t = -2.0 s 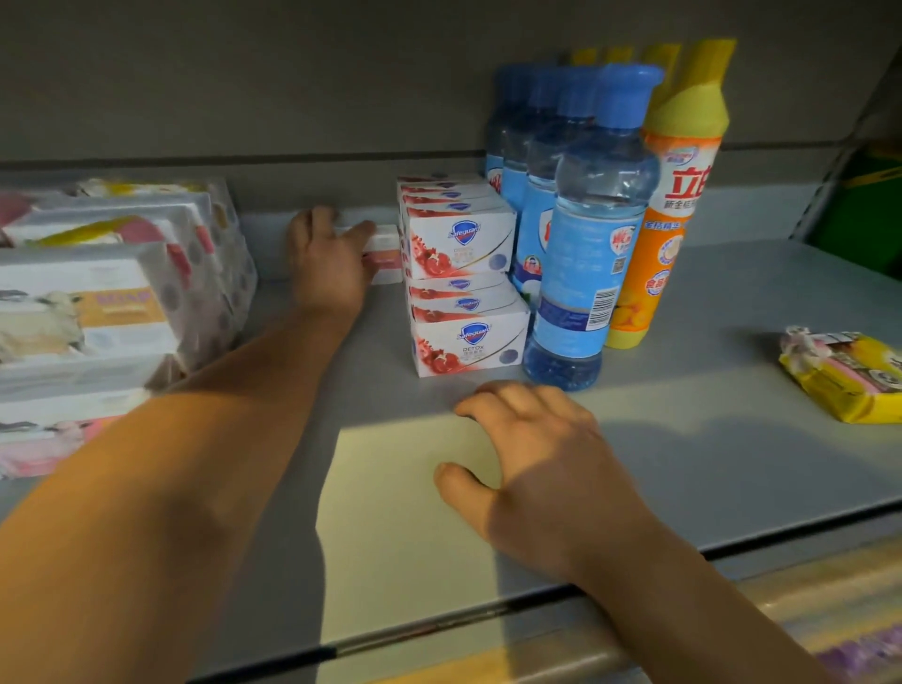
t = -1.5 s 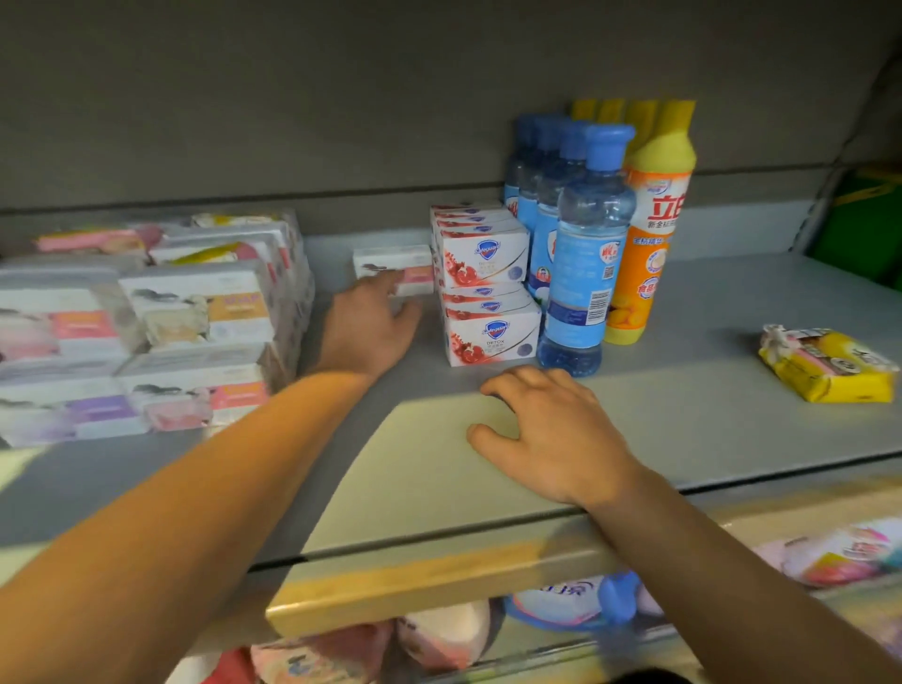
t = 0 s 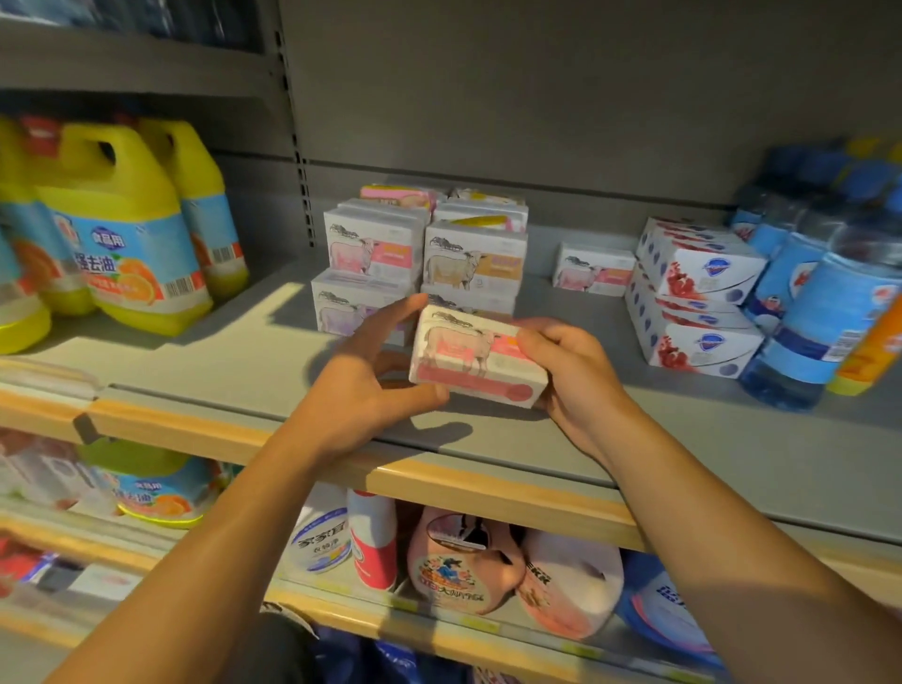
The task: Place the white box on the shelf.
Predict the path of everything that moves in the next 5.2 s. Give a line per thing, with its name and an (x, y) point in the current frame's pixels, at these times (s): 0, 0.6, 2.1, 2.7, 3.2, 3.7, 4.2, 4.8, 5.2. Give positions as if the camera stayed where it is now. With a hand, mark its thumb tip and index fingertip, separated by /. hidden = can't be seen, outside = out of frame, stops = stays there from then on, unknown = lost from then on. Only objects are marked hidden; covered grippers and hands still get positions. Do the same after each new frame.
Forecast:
white soap box with pink label: (479, 358) (474, 360) (568, 331) (577, 281) (574, 276) (603, 273) stops
white soap box with orange label: (474, 261) (474, 261) (474, 261) (474, 261) (474, 261) (471, 260) (506, 313) (564, 371) (566, 370)
left hand: (442, 390)/(431, 303) (441, 370)/(424, 331) (470, 378)/(431, 379) (466, 373)/(442, 371) (466, 372)/(446, 366) (454, 363)/(446, 358) (457, 315)/(448, 292) (523, 331)/(539, 362) (521, 342)/(533, 364)
right hand: (511, 339)/(501, 328) (512, 331)/(491, 329) (577, 332)/(581, 289) (594, 293)/(587, 258) (576, 287)/(585, 252) (490, 268)/(507, 224) (533, 318)/(539, 274) (595, 382)/(603, 340) (606, 369)/(611, 335)

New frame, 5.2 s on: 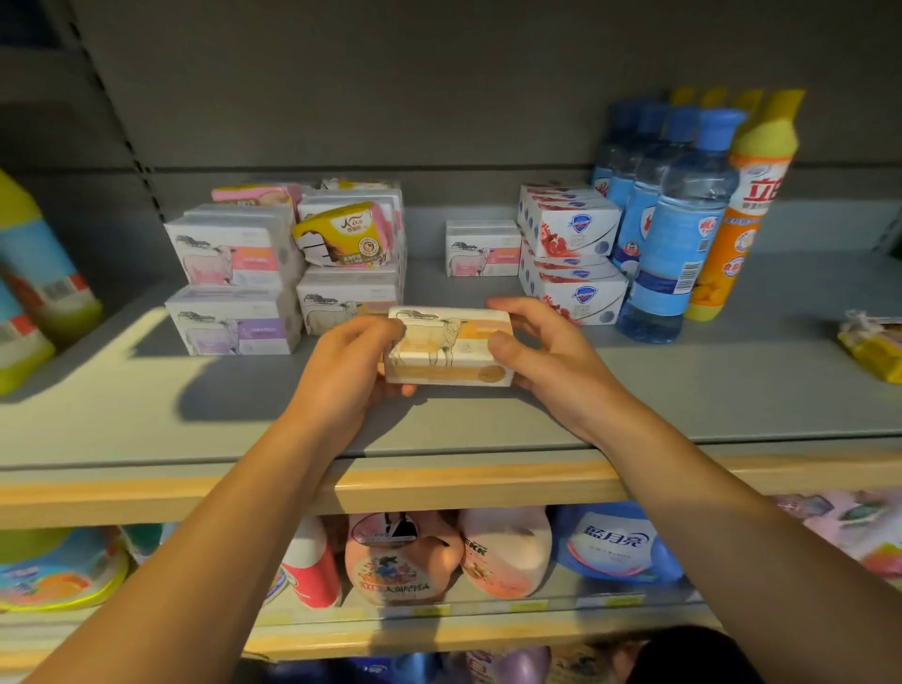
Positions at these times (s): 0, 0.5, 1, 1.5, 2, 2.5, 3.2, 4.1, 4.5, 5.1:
white soap box with orange label: (448, 347) (462, 338) (475, 345) (485, 298) (486, 264) (487, 256) stops
white soap box with orange label: (348, 298) (348, 298) (348, 298) (348, 298) (348, 298) (348, 298) (348, 298) (345, 351) (332, 343) (339, 345)
left hand: (400, 327)/(419, 347) (417, 338)/(427, 304) (460, 355)/(455, 305) (470, 291)/(471, 255) (474, 262)/(475, 235) (490, 260)/(480, 225) (272, 335)/(287, 335) (305, 334)/(298, 318) (273, 311)/(290, 312) (290, 325)/(307, 333)
right hand: (482, 338)/(484, 304) (489, 362)/(490, 293) (503, 355)/(503, 292) (570, 369)/(575, 342) (571, 369)/(572, 342) (569, 367)/(572, 340) (389, 325)/(388, 275) (374, 334)/(366, 306) (357, 357)/(359, 317) (382, 298)/(365, 341)

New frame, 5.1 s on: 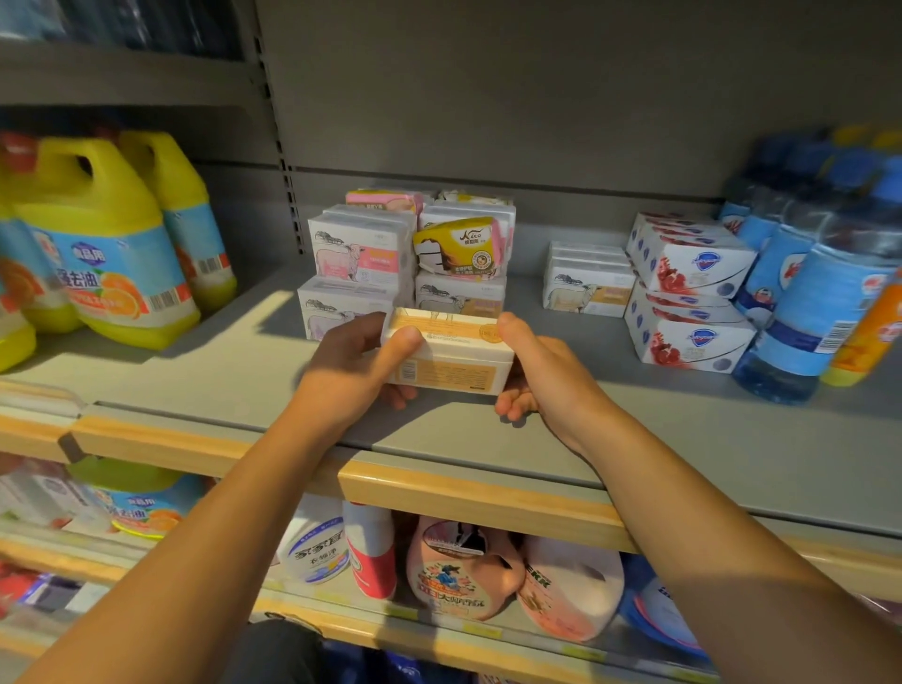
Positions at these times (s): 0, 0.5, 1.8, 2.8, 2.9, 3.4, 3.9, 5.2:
white soap box with orange label: (447, 353) (454, 334) (474, 369) (593, 304) stops
yellow and pink soap packet: (457, 247) (457, 247) (457, 247) (457, 247) (457, 247) (457, 247) (457, 247) (528, 369)
left hand: (411, 328)/(421, 337) (401, 307)/(415, 328) (470, 374)/(462, 320) (598, 302)/(602, 270) (598, 301)/(604, 269) (590, 317)/(592, 278) (445, 385)/(435, 370) (488, 338)/(497, 364)
right hand: (501, 314)/(471, 353) (496, 332)/(488, 315) (561, 394)/(570, 339) (650, 414)/(657, 382) (650, 412)/(656, 382) (651, 412)/(655, 381) (522, 330)/(525, 295) (544, 341)/(534, 359)

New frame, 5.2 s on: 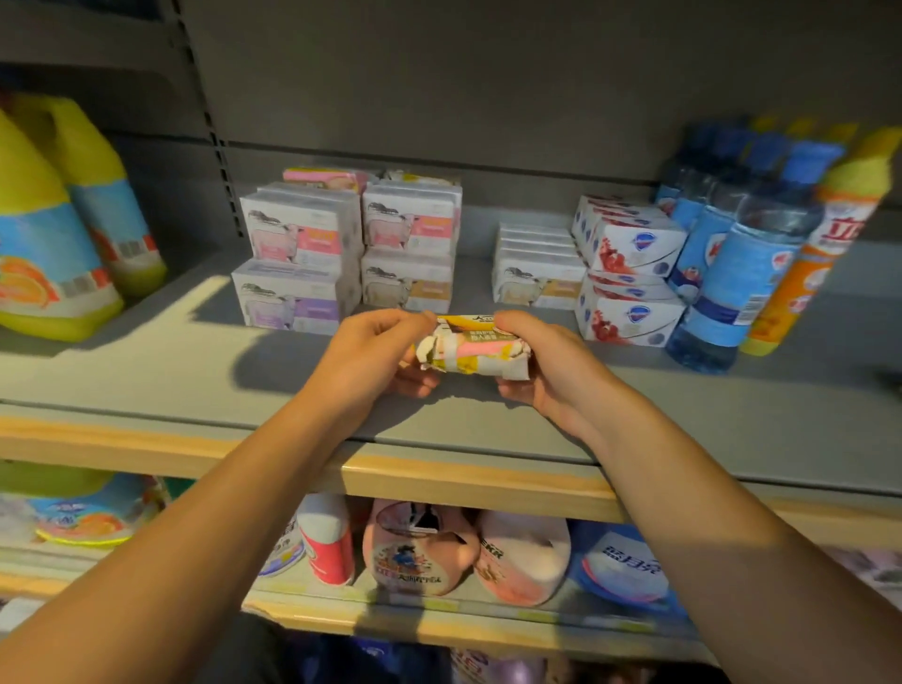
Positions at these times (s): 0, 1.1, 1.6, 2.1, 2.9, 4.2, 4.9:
yellow and pink soap packet: (474, 348) outside outside outside stops
white soap box with orange label: (406, 283) (406, 283) (406, 283) (406, 283) (401, 281) (486, 333) (532, 353)
left hand: (432, 318)/(442, 344) (801, 435)/(786, 389) (807, 450)/(792, 417) (655, 394)/(659, 367) (387, 375)/(375, 348) (434, 285)/(466, 338) (502, 349)/(500, 306)
right hand: (488, 320)/(480, 338) outside outside (749, 335)/(758, 303) (427, 302)/(429, 260) (519, 336)/(514, 321) (542, 367)/(544, 316)

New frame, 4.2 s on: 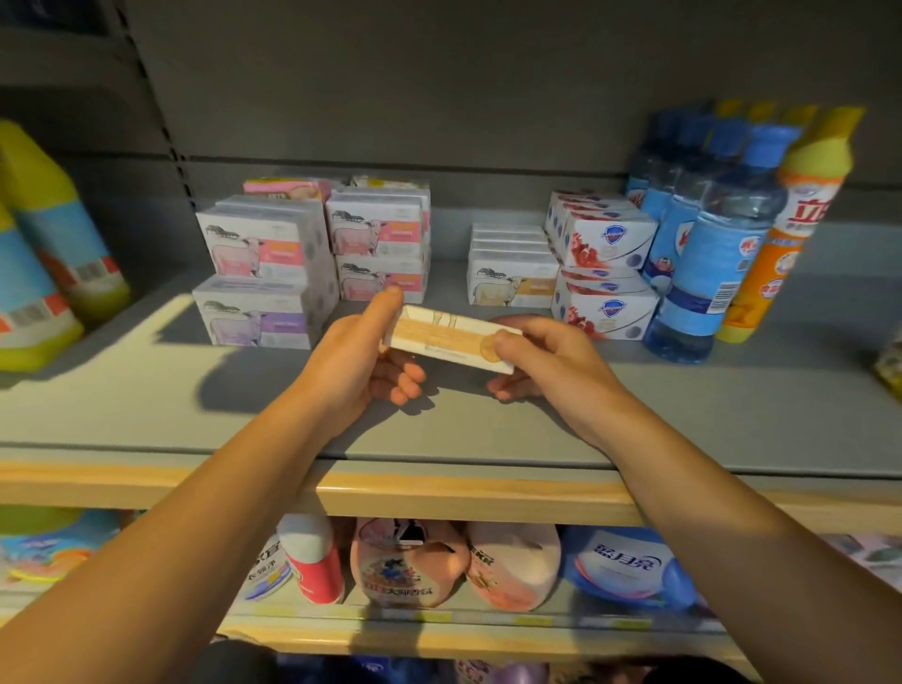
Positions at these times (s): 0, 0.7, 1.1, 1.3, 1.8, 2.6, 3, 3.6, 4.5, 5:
white soap box with orange label: (452, 338) (498, 356) (508, 330) (521, 308) (524, 293) (519, 281) stops
white soap box with pink label: (376, 227) (376, 227) (376, 227) (376, 227) (376, 227) (376, 227) (372, 227) (396, 240) (469, 331) (482, 342)
left hand: (399, 292)/(436, 344) (473, 353)/(469, 309) (479, 324)/(486, 288) (497, 300)/(498, 268) (501, 287)/(500, 256) (383, 361)/(379, 338) (377, 367)/(351, 377) (375, 366)/(366, 366) (404, 289)/(432, 334) (436, 339)/(434, 303)
right hand: (489, 339)/(483, 324) (515, 369)/(514, 317) (562, 387)/(569, 352) (560, 384)/(567, 351) (558, 384)/(566, 350) (485, 350)/(482, 316) (382, 239)/(391, 176) (407, 247)/(415, 202) (505, 328)/(499, 331) (507, 354)/(518, 293)

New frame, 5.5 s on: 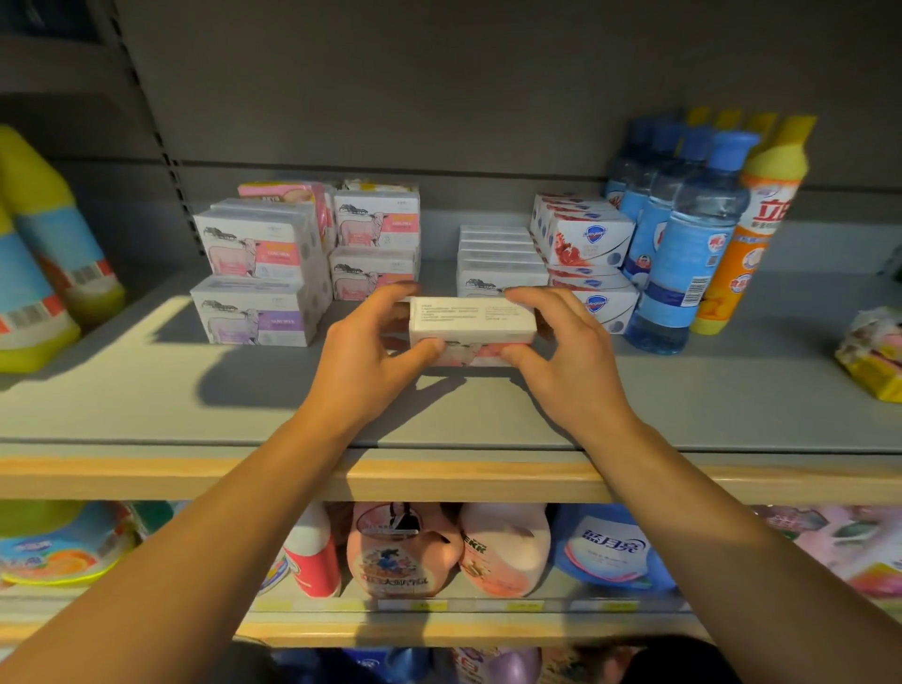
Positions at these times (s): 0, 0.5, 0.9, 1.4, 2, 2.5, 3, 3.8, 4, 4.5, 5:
white soap box with pink label: (472, 330) (477, 353) (504, 317) (511, 303) (506, 297) stops
white soap box with pink label: (372, 274) (372, 274) (372, 274) (372, 274) (372, 274) (364, 273) (365, 286) (469, 342) (473, 339) (462, 342) (462, 357)
left hand: (435, 341)/(424, 289) (461, 363)/(463, 315) (492, 316)/(492, 275) (499, 304)/(499, 264) (376, 369)/(372, 343) (323, 368)/(324, 361) (327, 369)/(324, 359) (431, 321)/(441, 336) (424, 308)/(446, 352) (430, 331)/(423, 290) (445, 351)/(434, 314)
right hand: (499, 345)/(507, 291) (552, 370)/(563, 324) (561, 383)/(569, 351) (560, 381)/(567, 347) (503, 357)/(499, 329) (367, 287)/(376, 244) (371, 294)/(382, 258) (486, 364)/(496, 307) (502, 329)/(494, 327) (489, 359)/(508, 290) (485, 369)/(496, 312)

